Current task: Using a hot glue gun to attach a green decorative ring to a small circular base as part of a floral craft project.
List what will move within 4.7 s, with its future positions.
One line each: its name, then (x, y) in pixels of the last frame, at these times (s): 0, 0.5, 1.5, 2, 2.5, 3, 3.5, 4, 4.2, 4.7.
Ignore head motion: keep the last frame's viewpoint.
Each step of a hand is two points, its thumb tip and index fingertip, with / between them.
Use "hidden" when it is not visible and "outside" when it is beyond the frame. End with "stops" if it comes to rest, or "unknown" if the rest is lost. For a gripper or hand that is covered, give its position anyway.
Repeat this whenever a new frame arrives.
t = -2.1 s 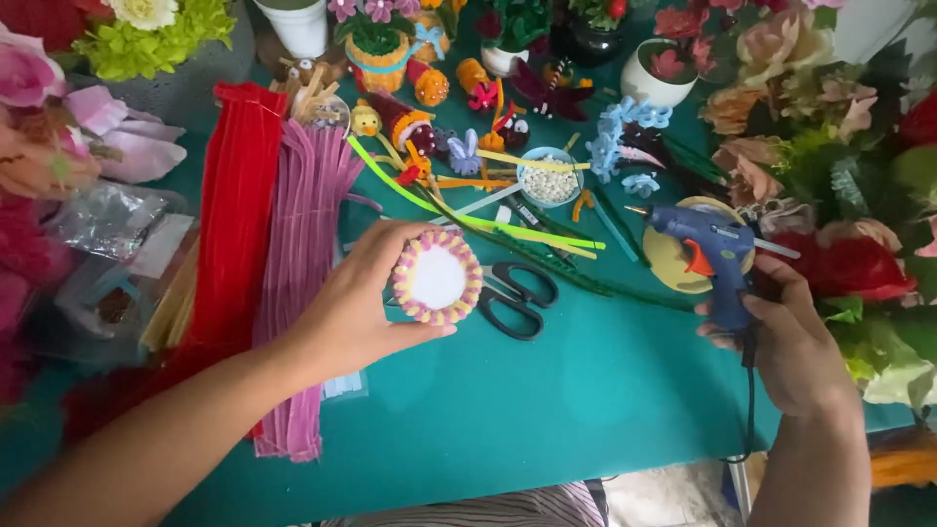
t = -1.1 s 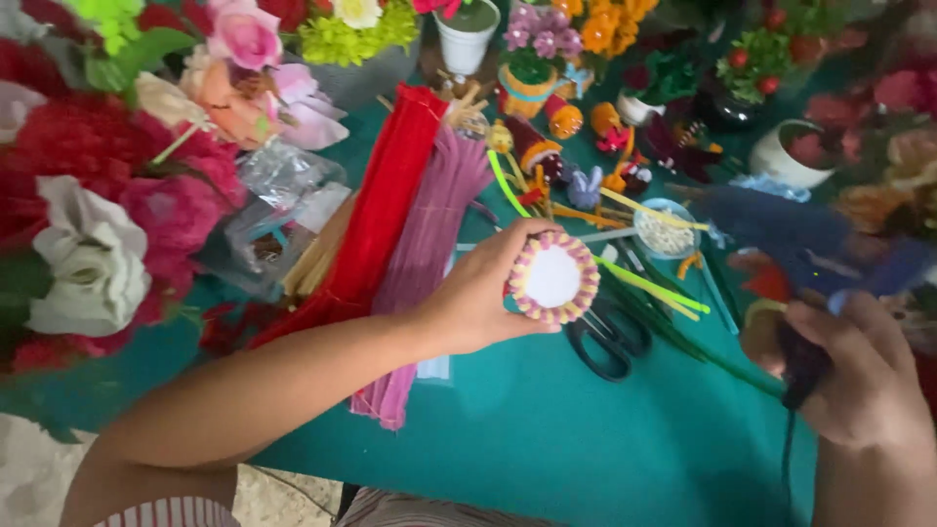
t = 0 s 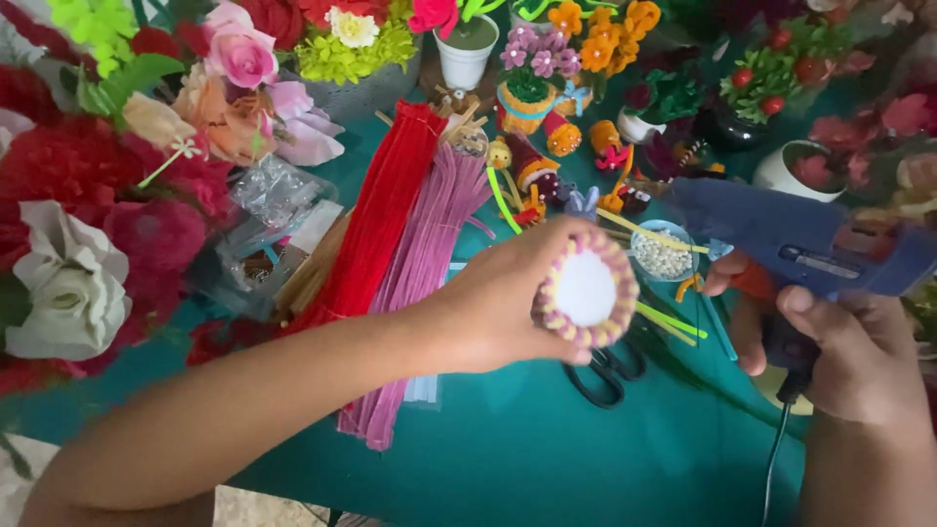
small pink and yellow woven pot with white center: (586, 290) (578, 258) (574, 288) (582, 273) (579, 247) (576, 251) stops
blue hot glue gun: (791, 252) (804, 261) (739, 298) (729, 278) (730, 258) (681, 278) (676, 276) (677, 272) (685, 266) (675, 269)
left hand: (587, 364)/(601, 245) (583, 323)/(587, 219) (575, 343)/(586, 249) (584, 331)/(584, 228) (581, 297)/(591, 202) (577, 298)/(590, 203) stops
right hand: (786, 283)/(724, 261) (778, 295)/(743, 262) (716, 318)/(679, 322) (706, 312)/(683, 304) (710, 286)/(686, 278) (670, 309)/(689, 356) (668, 311)/(688, 354) (670, 308)/(691, 353) (673, 301)/(689, 337) (669, 307)/(687, 349)

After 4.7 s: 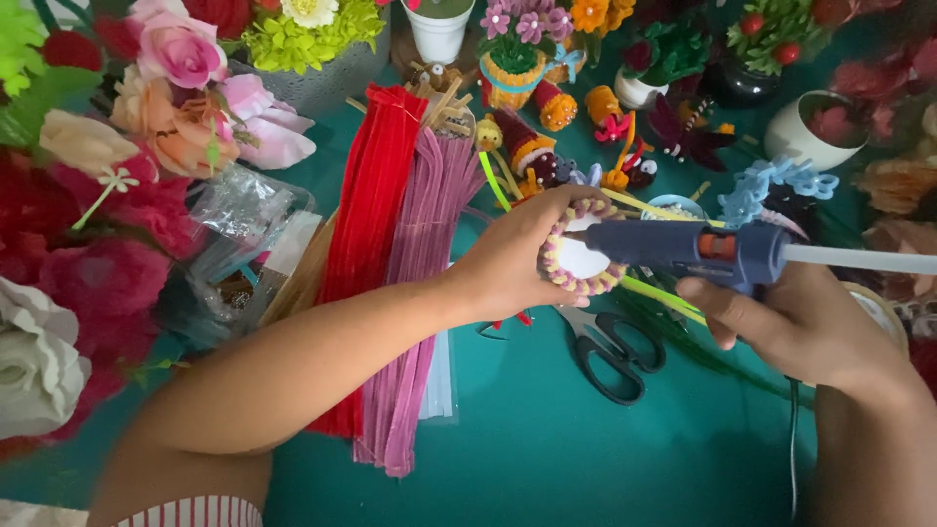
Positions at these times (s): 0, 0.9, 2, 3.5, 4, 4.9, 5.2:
small pink and yellow woven pot with white center: (583, 249) (583, 245) (582, 241) (578, 235) stops
blue hot glue gun: (695, 252) (708, 239) (712, 235) stops
left hand: (589, 298)/(604, 197) (585, 296)/(593, 195) (584, 294)/(588, 193) (584, 293)/(581, 192) (582, 289)/(573, 190) (580, 288)/(572, 188) (585, 293)/(577, 181)
right hand: (692, 295)/(713, 337) (696, 281)/(715, 326) (699, 271)/(728, 323) (696, 265)/(727, 319) (694, 268)/(727, 317) (694, 269)/(731, 332) (694, 264)/(726, 321)

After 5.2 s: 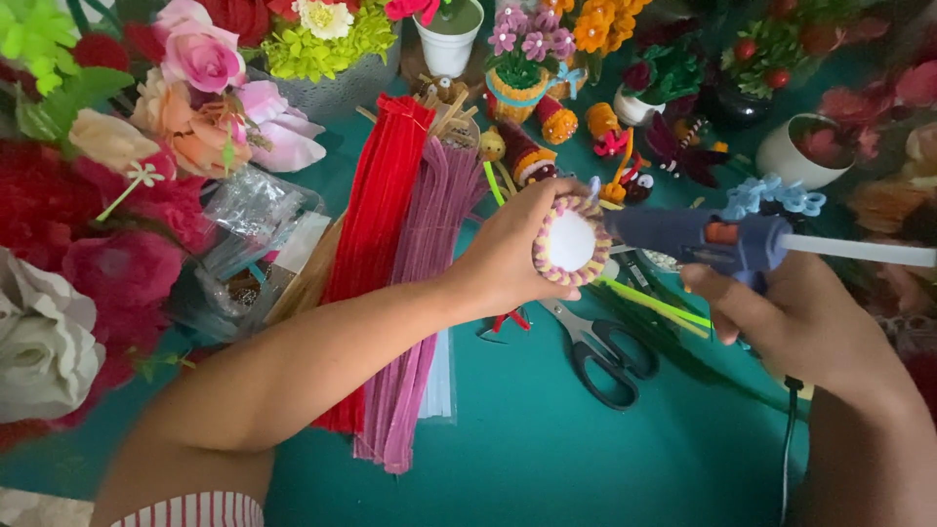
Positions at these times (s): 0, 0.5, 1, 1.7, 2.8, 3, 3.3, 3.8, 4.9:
blue hot glue gun: (704, 242) (732, 252) (719, 248) (687, 250) (706, 248) (717, 247) (704, 248) (707, 249) (720, 257)
left hand: (582, 299)/(577, 191) (574, 290)/(575, 196) (577, 291)/(590, 190) (587, 305)/(593, 210) (589, 304)/(585, 203) (588, 300)/(581, 201) (587, 305)/(583, 202) (588, 301)/(585, 192) (593, 287)/(580, 193)
right hand: (688, 273)/(717, 329) (704, 284)/(713, 323) (683, 275)/(704, 308) (661, 275)/(679, 306) (670, 286)/(691, 254) (683, 282)/(698, 262) (670, 285)/(691, 237) (671, 283)/(694, 248) (686, 291)/(706, 274)

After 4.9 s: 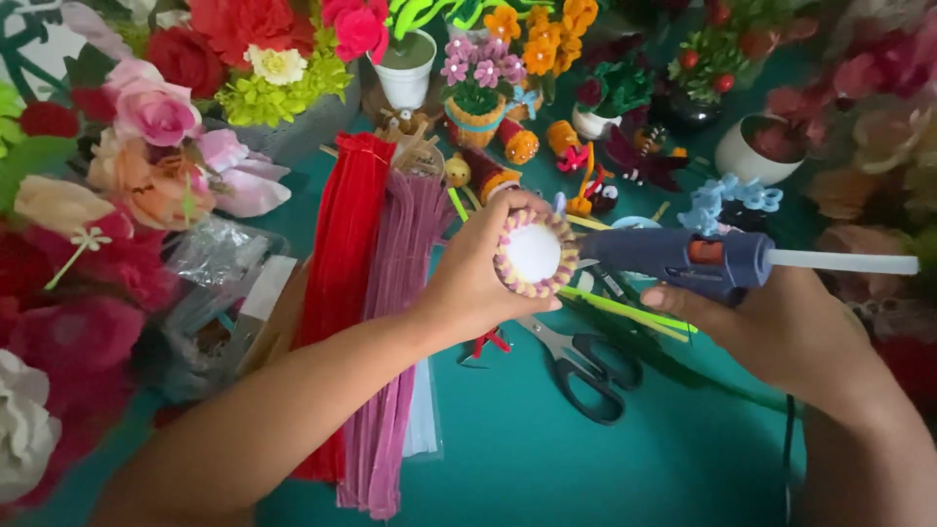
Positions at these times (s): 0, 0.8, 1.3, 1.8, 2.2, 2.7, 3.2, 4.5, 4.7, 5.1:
blue hot glue gun: (685, 262) (674, 273) (644, 287) (645, 291) (640, 295) (651, 296) (653, 292) (658, 298) (655, 298) (671, 293)
left hand: (564, 305)/(540, 214) (562, 304)/(542, 211) (564, 307)/(554, 215) (566, 311)/(559, 217) (560, 317)/(557, 220) (564, 313)/(554, 217) stops
right hand: (657, 299)/(675, 280) (648, 310)/(691, 310) (623, 323)/(631, 291) (623, 327)/(625, 290) (618, 332)/(629, 299) (629, 333)/(629, 296) (630, 329)/(631, 286) (638, 336)/(651, 295) (638, 333)/(656, 308) (652, 324)/(678, 278)

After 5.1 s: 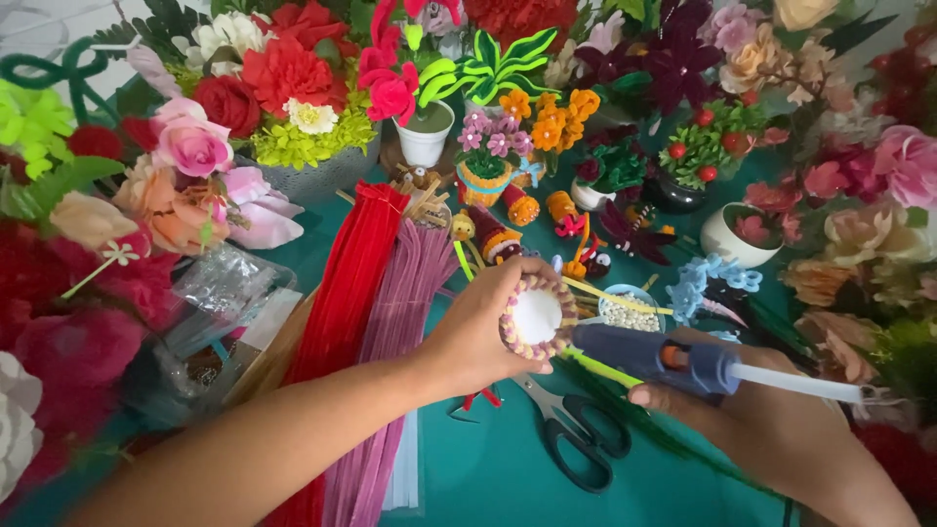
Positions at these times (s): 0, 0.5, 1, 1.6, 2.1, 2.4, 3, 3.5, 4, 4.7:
small pink and yellow woven pot with white center: (537, 316) (533, 307) (533, 308) (535, 311) (536, 312) (535, 311) (536, 311) (532, 301) (513, 272) (522, 280)
blue hot glue gun: (660, 362) (661, 358) (650, 346) (664, 334) (665, 335) (650, 354) (627, 361) (690, 326) (770, 307) (831, 415)
left hand: (554, 374)/(549, 280) (554, 357)/(541, 270) (554, 360)/(542, 270) (554, 364)/(542, 272) (553, 365)/(544, 273) (556, 363)/(544, 271) (554, 367)/(546, 274) (559, 354)/(533, 256) (548, 312)/(503, 231) (553, 325)/(513, 239)
right hand: (642, 391)/(667, 348) (638, 381)/(668, 340) (637, 375)/(667, 385) (641, 366)/(666, 340) (645, 374)/(688, 386) (637, 383)/(659, 366) (620, 393)/(632, 367) (665, 350)/(655, 349) (795, 312)/(754, 348) (836, 405)/(835, 431)

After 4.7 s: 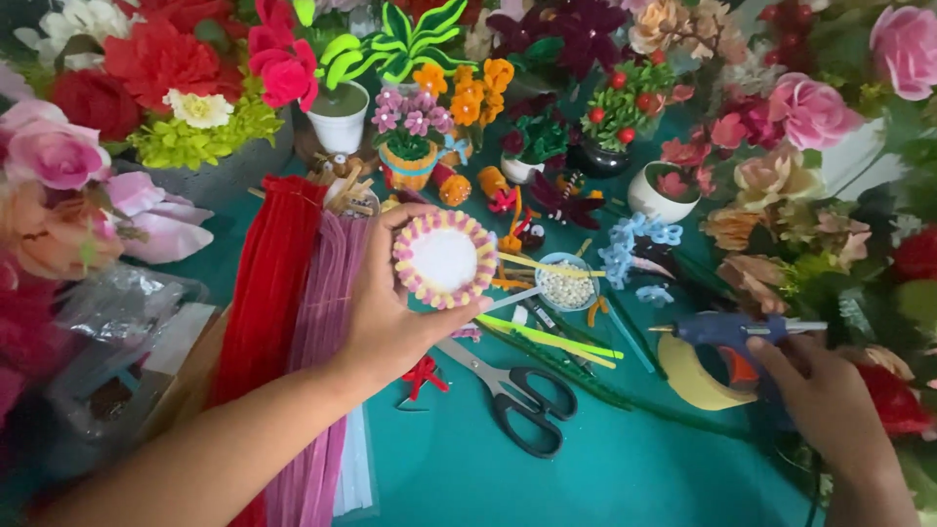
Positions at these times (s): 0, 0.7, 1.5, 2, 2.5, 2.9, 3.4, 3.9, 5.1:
small pink and yellow woven pot with white center: (444, 259) (444, 253) (450, 252) (475, 278) (489, 318) (489, 318) (489, 313) (483, 298) (460, 276)
blue hot glue gun: (739, 348) (711, 348) stops
long dark green pipe cleaner: (622, 400) (549, 340) (722, 257) (482, 272) (465, 309) (463, 300) (454, 289) (448, 275) (434, 250)
left hand: (481, 300)/(429, 218) (479, 297)/(427, 207) (478, 302)/(431, 208) (472, 332)/(485, 234) (472, 361)/(508, 263) (464, 301)/(509, 256) (469, 298)/(501, 252) (453, 287)/(490, 242) (434, 255)/(464, 231)
right hand: (753, 337)/(755, 360) (549, 356)/(541, 344) (730, 268)/(691, 230) (548, 277)/(521, 249) (522, 305)/(477, 277) (508, 303)/(481, 278) (497, 303)/(483, 266) (509, 309)/(476, 259) (497, 291)/(490, 258)

